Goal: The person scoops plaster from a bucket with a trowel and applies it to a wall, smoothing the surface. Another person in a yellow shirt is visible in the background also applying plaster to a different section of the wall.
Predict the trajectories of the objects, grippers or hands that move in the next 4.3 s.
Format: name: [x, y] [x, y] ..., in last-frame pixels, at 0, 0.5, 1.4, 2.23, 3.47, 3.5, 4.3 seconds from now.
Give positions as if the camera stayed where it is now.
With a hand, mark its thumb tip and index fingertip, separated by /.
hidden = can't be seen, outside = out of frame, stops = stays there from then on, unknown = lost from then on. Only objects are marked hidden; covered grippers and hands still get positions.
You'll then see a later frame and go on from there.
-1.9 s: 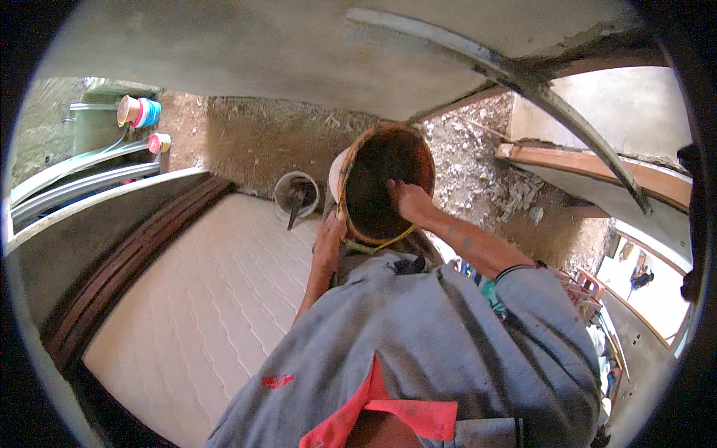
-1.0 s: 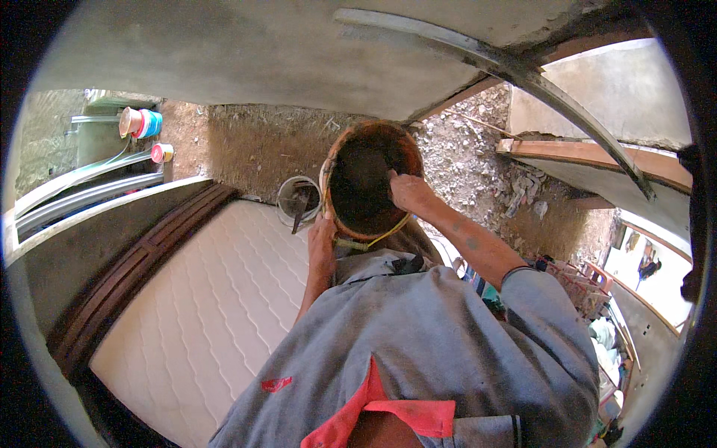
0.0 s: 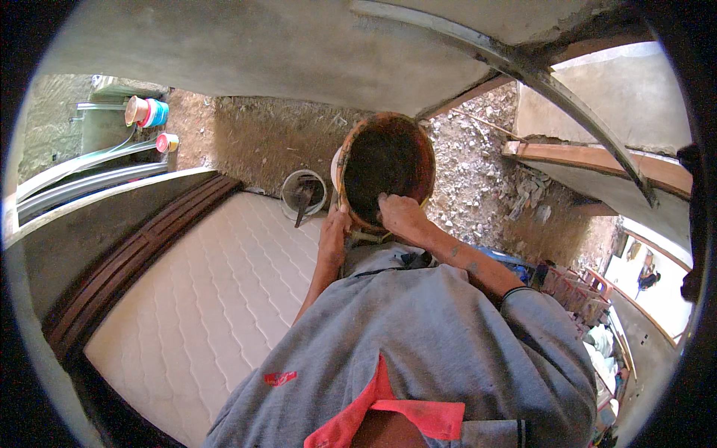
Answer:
orange plaster bucket: [384, 174] [373, 162] [382, 165] [366, 129] [386, 143] [386, 144] [369, 127]
wooden-handled trowel: [382, 196] [388, 177] [384, 199] hidden [384, 162] [384, 164] hidden
left hand: [343, 204]/[347, 218] [334, 201]/[345, 203] [338, 197]/[343, 210] [331, 148]/[333, 158] [337, 168]/[348, 178] [338, 168]/[349, 177] [330, 148]/[334, 159]
right hand: [383, 209]/[387, 204] [391, 199]/[396, 190] [381, 209]/[390, 203] unknown

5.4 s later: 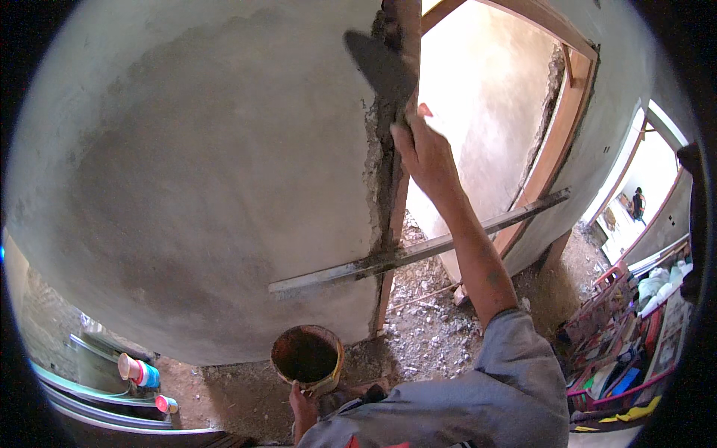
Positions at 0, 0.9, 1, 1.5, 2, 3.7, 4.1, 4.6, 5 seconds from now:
orange plaster bucket: [307, 358] [311, 362] [311, 364] [297, 362] [302, 363] [320, 358] [323, 358] [333, 353] [340, 350]
wooden-handled trowel: [389, 87] [355, 327] [360, 261] [371, 141] [372, 96] [406, 182] [421, 147] [369, 167] [373, 140]
left hand: [293, 383]/[303, 382] [300, 388]/[306, 383] [295, 386]/[302, 381] [284, 382]/[289, 380] [287, 379]/[292, 380] [303, 377]/[308, 380] [305, 374]/[311, 381] [315, 372]/[319, 378] [318, 369]/[322, 375]
right hand: [402, 131]/[409, 134] [360, 338]/[365, 333] [365, 296]/[368, 293] [354, 162]/[374, 150] [344, 112]/[362, 103] [399, 202]/[399, 194] [423, 169]/[416, 182] [367, 189]/[364, 199] [370, 177]/[366, 185]

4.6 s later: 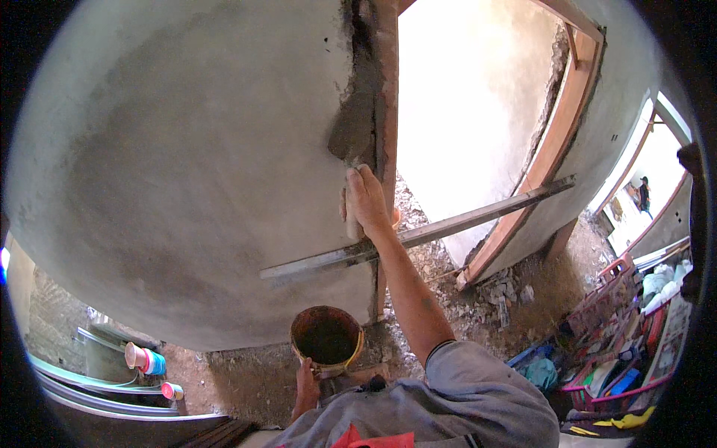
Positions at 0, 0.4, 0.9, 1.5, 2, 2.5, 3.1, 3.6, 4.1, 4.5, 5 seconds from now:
orange plaster bucket: [327, 339] [333, 337] [342, 348] [346, 356] [337, 358] [330, 359] [343, 363] [340, 360] [327, 353] [334, 355] [338, 362]
wooden-handled trowel: [353, 151] [355, 123] [361, 350] [366, 357] [350, 361] [343, 371] [352, 368] [350, 389] [353, 320] [356, 350] [359, 372]
left hand: [308, 358]/[313, 365] [310, 356]/[315, 362] [319, 378]/[324, 385] [325, 388]/[329, 396] [323, 393]/[325, 400] [314, 395]/[320, 403] [321, 398]/[329, 403] [321, 395]/[331, 400] [310, 374]/[322, 377] [317, 385]/[326, 393] [320, 392]/[327, 399]
right hand: [351, 174]/[349, 184] [351, 162]/[349, 170] [369, 359]/[377, 354] [369, 361]/[372, 356] [355, 370]/[360, 368] [351, 379]/[354, 375] [358, 377]/[357, 370] [344, 391]/[354, 386] [357, 334]/[356, 335] [372, 363]/[377, 352] [367, 382]/[370, 376]

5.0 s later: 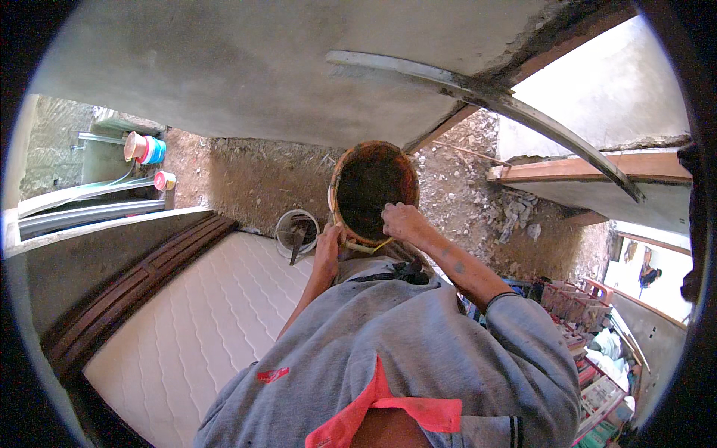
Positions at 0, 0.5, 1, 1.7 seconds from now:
orange plaster bucket: [373, 195] [374, 189] [365, 173] [346, 166]
wooden-handled trowel: [383, 213] [375, 218] [666, 107] [589, 35]
left hand: [337, 224]/[341, 234] [340, 219]/[342, 229] [335, 186]/[338, 193] [321, 192]/[325, 197]
right hand: [386, 228]/[392, 223] [384, 229]/[390, 228] [620, 93]/[628, 97] [561, 2]/[551, 9]

